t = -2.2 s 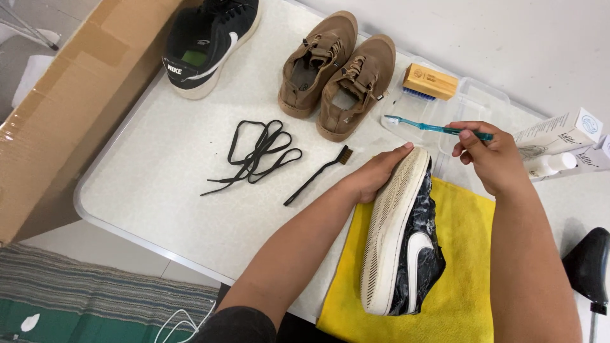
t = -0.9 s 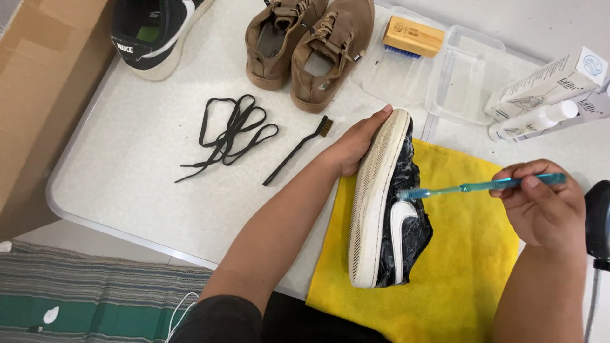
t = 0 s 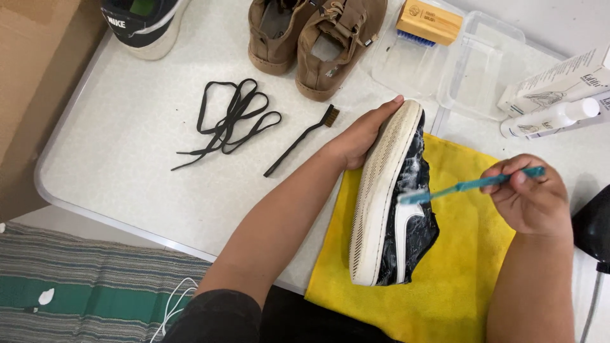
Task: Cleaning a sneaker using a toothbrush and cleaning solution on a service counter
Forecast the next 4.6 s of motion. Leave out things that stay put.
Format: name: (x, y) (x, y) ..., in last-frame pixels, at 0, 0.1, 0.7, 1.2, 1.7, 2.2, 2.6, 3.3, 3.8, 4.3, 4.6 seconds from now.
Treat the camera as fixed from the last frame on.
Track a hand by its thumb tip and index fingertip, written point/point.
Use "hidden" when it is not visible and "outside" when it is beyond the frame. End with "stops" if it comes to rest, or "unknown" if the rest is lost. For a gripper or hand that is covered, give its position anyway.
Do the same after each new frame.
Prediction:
teal toothbrush: (472, 185) (476, 170) (474, 157) (482, 155) (463, 170) (460, 188) (466, 159) (463, 189) (464, 162) (464, 188) (465, 185)
soapy black Nike sneaker without laces: (393, 197) (393, 198) (390, 197) (389, 197) (382, 196) stops
right hand: (519, 175)/(511, 168) (518, 168)/(511, 162) (512, 159)/(506, 155) (517, 160)/(513, 155) (502, 161)/(493, 159) (493, 164)/(484, 165) (497, 155)/(489, 155) (494, 166)/(485, 167) (498, 156)/(489, 156) (495, 164)/(486, 165) (496, 162)/(487, 163)

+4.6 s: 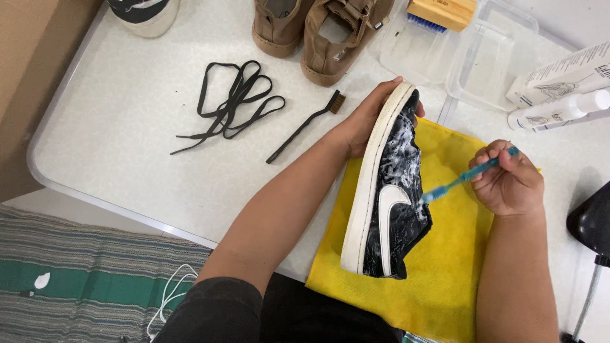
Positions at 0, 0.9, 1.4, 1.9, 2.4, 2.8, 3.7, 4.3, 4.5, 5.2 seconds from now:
teal toothbrush: (469, 175) (481, 196) (491, 195) (488, 212) (491, 227) (477, 262) (483, 261) (497, 234) (484, 236) (485, 208)
soapy black Nike sneaker without laces: (386, 185) (392, 184) (397, 184) stops
right hand: (501, 153)/(493, 153) (516, 176)/(507, 178) (527, 187)/(517, 184) (525, 211)/(515, 209) (531, 231)/(521, 227) (527, 257)/(517, 250) (532, 259)/(523, 253) (547, 232)/(538, 228) (535, 226)/(526, 221) (538, 194)/(528, 190)

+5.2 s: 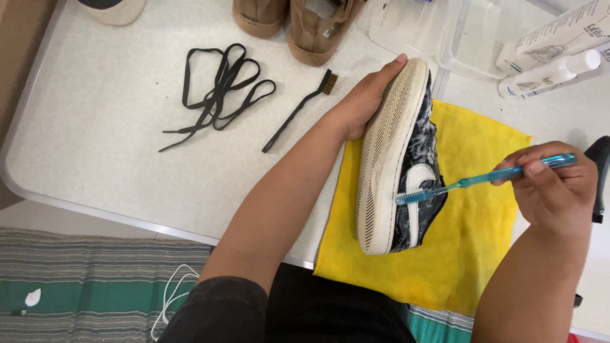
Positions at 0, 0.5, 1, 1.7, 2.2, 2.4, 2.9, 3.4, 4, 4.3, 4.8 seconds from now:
teal toothbrush: (484, 178) (494, 148) (501, 120) (593, 177) (571, 217) (499, 223) (469, 214) (477, 216) (472, 222) (457, 238) (489, 210)
soapy black Nike sneaker without laces: (398, 160) (399, 161) (400, 162) (421, 164) (450, 190) (430, 197) stops
left hand: (405, 56)/(419, 82) (403, 56)/(422, 75) (404, 55)/(421, 81) (451, 99)/(464, 77) (407, 248)/(392, 218) (378, 257)/(371, 231) (352, 196)/(368, 190) (376, 133)/(396, 128) (385, 145)/(400, 148) (377, 152)/(401, 147) (387, 174)/(412, 159)
right hand: (536, 160)/(526, 157) (541, 132)/(533, 132) (546, 108)/(540, 111) (602, 205)/(605, 202) (545, 241)/(559, 233) (509, 242)/(508, 230) (478, 231)/(478, 223) (483, 233)/(475, 225) (488, 229)/(476, 222) (473, 237)/(463, 230) (506, 207)/(512, 203)

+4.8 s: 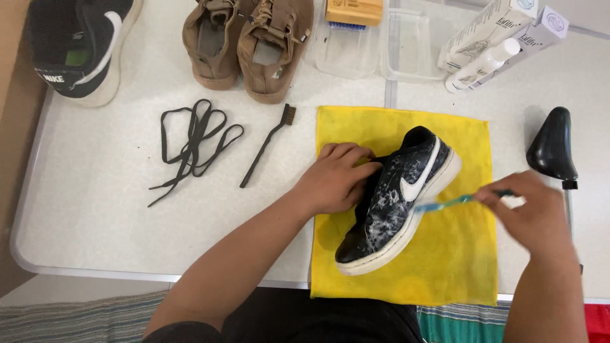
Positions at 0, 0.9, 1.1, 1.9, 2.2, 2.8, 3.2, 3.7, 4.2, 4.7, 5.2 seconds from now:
teal toothbrush: (465, 199) (455, 185) (495, 150) (466, 181) (466, 188) (463, 202) (468, 193) (467, 175) (466, 183) (459, 175) (486, 157)
left hand: (360, 185)/(379, 167) (362, 188)/(376, 168) (363, 188)/(377, 167) (364, 189)/(377, 168) (363, 189)/(379, 168) (365, 189)/(376, 175) (365, 189)/(376, 175) (371, 189)/(389, 175) (373, 191)/(391, 176) (377, 189)/(398, 172) (376, 187)/(397, 173)
right hand: (479, 193)/(484, 189) (467, 179)/(475, 170) (498, 151)/(506, 146) (471, 183)/(477, 177) (471, 182)/(480, 185) (474, 176)/(484, 189) (474, 169)/(485, 184) (491, 150)/(497, 170) (493, 158)/(495, 173) (482, 155)/(484, 174) (508, 143)/(509, 158)

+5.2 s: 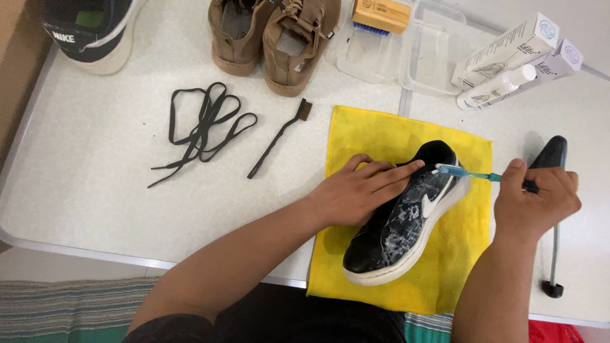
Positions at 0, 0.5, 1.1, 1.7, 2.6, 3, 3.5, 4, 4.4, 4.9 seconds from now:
teal toothbrush: (489, 176) (483, 189) (476, 180) (479, 182) (411, 64) (387, 56) (392, 69) (439, 92) (452, 242) (471, 202)
left hand: (384, 195)/(407, 183) (378, 197)/(404, 182) (375, 198)/(404, 174) (372, 200)/(404, 173) (376, 190)/(405, 173) (375, 186)/(409, 172) (378, 200)/(407, 174) (379, 197)/(403, 174) (387, 195)/(401, 176) (388, 201)/(399, 173)
right hand: (511, 166)/(511, 180) (511, 168)/(510, 183) (494, 160)/(502, 187) (492, 163)/(502, 189) (439, 84)/(430, 68) (413, 65)/(407, 57) (425, 68)/(407, 71) (472, 95)/(463, 111) (468, 230)/(478, 229) (477, 204)/(489, 207)

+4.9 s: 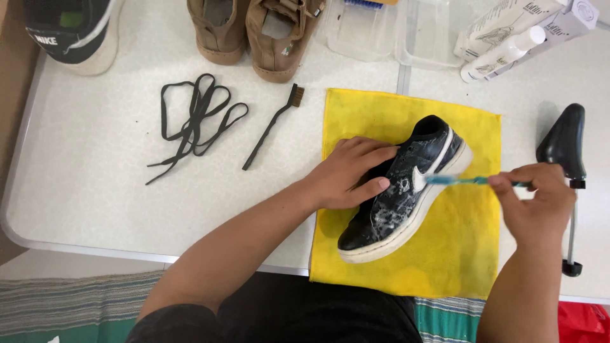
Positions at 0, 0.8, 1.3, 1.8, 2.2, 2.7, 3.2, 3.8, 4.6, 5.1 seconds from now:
teal toothbrush: (478, 180) (465, 184) (501, 155) (488, 164) (495, 150) (449, 189) (450, 185) (460, 174) (478, 157) (457, 178)
right hand: (486, 182)/(499, 184) (483, 172)/(489, 166) (507, 155)/(517, 158) (499, 156)/(508, 162) (501, 150)/(505, 160) (467, 179)/(473, 178) (461, 185)/(470, 183) (466, 177)/(481, 173) (491, 156)/(506, 158) (480, 168)/(492, 171)

